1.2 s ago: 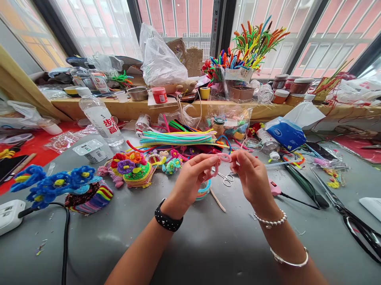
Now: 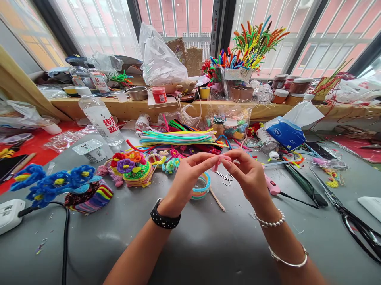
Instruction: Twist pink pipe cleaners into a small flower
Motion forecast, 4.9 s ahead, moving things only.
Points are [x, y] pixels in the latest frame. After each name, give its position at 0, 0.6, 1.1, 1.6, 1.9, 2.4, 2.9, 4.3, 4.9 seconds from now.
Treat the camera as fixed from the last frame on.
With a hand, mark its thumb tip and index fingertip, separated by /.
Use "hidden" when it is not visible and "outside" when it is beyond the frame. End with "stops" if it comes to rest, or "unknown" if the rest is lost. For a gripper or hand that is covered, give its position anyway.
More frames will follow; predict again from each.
pink pipe cleaner: [221, 159] [220, 159] [219, 161] [222, 159] [218, 162] [217, 163] [212, 165] [214, 168] [217, 152]
left hand: [218, 159]/[219, 161] [226, 167]/[222, 159] [218, 167]/[222, 156] [216, 165]/[223, 157] [214, 165]/[219, 158] [217, 162]/[220, 158] [214, 161]/[215, 164] [218, 160]/[214, 170] [218, 166]/[224, 158]
right hand: [223, 162]/[222, 161] [224, 160]/[222, 158] [224, 159]/[221, 156] [225, 161]/[221, 157] [223, 162]/[218, 160] [220, 164]/[223, 154] [217, 169]/[223, 155] [217, 170]/[217, 171] [224, 164]/[222, 166]

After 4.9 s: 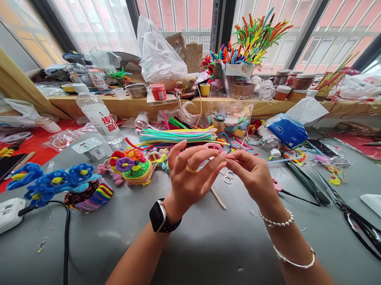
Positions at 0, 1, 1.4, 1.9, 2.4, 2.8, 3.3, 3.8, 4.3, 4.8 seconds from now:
pink pipe cleaner: [218, 150] [217, 146] [219, 145] [221, 158] [219, 159] [219, 160] [215, 161] [219, 160] [218, 155] [220, 158]
left hand: [219, 164]/[226, 155] [220, 161]/[224, 160] [220, 160]/[229, 156] [219, 160]/[214, 152] [220, 160]/[212, 156] [220, 158]/[207, 156] [219, 160]/[200, 158] [218, 158]/[215, 158] [217, 154]/[214, 156] [218, 156]/[210, 155]
right hand: [225, 162]/[223, 164] [222, 162]/[221, 164] [225, 159]/[223, 162] [224, 158]/[222, 160] [222, 158]/[221, 160] [223, 158]/[223, 161] [219, 160]/[218, 163] [218, 163]/[217, 164] stops

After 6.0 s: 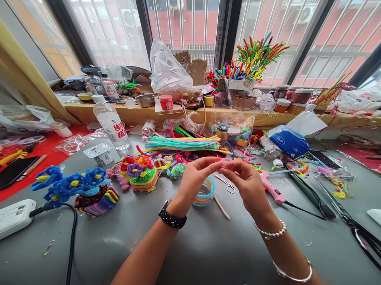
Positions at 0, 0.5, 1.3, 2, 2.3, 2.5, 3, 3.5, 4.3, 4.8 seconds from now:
pink pipe cleaner: [223, 164] [224, 163] [221, 161] [221, 161] [218, 162] [218, 163] [220, 163] [219, 164] [211, 159] [227, 169]
left hand: [222, 164]/[223, 162] [223, 164]/[223, 167] [222, 162]/[221, 165] [220, 162]/[220, 163] [220, 161]/[220, 163] [217, 160]/[217, 161] [218, 161]/[218, 162] [217, 160]/[218, 162] [206, 152]/[206, 152] [224, 166]/[226, 165]
right hand: [222, 170]/[225, 169] [224, 168]/[222, 173] [221, 170]/[219, 174] [224, 169]/[223, 173] [226, 168]/[223, 169] [226, 166]/[224, 171] [222, 173]/[224, 182] [224, 171]/[224, 181] [223, 181]/[222, 196] [233, 163]/[228, 171]

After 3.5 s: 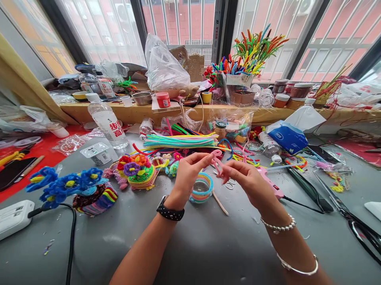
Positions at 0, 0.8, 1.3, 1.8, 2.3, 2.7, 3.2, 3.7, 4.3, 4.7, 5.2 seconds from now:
pink pipe cleaner: [217, 161] [208, 157] [224, 166] [228, 168] [225, 181] [204, 157] [208, 163] [213, 166] [210, 174] [213, 164] [210, 175]
left hand: [215, 157]/[215, 159] [203, 149]/[203, 149] [221, 163]/[224, 162] [228, 176]/[234, 156] [226, 170]/[230, 170] [214, 154]/[212, 158] [220, 161]/[217, 162] [225, 164]/[220, 163] [222, 162]/[219, 165] [205, 154]/[203, 145] [225, 176]/[223, 166]
right hand: [221, 168]/[221, 178] [220, 178]/[220, 193] [230, 160]/[226, 168] [231, 160]/[228, 166] [229, 161]/[227, 165] [223, 167]/[222, 171] [226, 163]/[222, 171] [229, 161]/[228, 168] [219, 172]/[219, 175] [222, 171]/[223, 175] [225, 171]/[225, 173]

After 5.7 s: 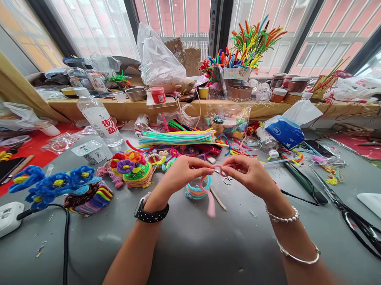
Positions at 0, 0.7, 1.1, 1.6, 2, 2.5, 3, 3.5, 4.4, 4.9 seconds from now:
pink pipe cleaner: [210, 179] [230, 165] [235, 170] [237, 173] [237, 168] [232, 163] [230, 154] [229, 155] [229, 155] [226, 155]
left hand: [216, 172]/[216, 172] [222, 163]/[218, 161] [223, 165]/[223, 158] [226, 171]/[226, 161] [224, 169]/[226, 164] [223, 163]/[221, 160] [227, 162]/[224, 153] [227, 161]/[229, 160] [229, 164]/[225, 159] [223, 161]/[224, 158]
right hand: [221, 168]/[221, 172] [224, 163]/[224, 165] [225, 166]/[223, 168] [224, 167]/[224, 171] [226, 167]/[224, 172] [228, 167]/[225, 172] [226, 161]/[223, 164] [228, 158]/[228, 156] [230, 157]/[229, 158] [228, 159]/[227, 161]

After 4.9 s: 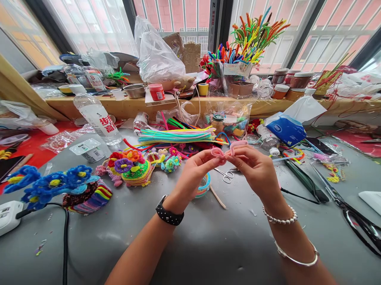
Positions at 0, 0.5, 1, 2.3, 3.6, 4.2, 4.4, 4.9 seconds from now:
pink pipe cleaner: [226, 154] [227, 155] [227, 156] [230, 161] [235, 154] [228, 155] stops
left hand: [222, 160]/[223, 156] [222, 156]/[223, 158] [223, 160]/[221, 157] [216, 165]/[215, 169] [222, 157]/[220, 166] [226, 159]/[221, 157] [225, 160]/[223, 157] [226, 161]/[225, 158]

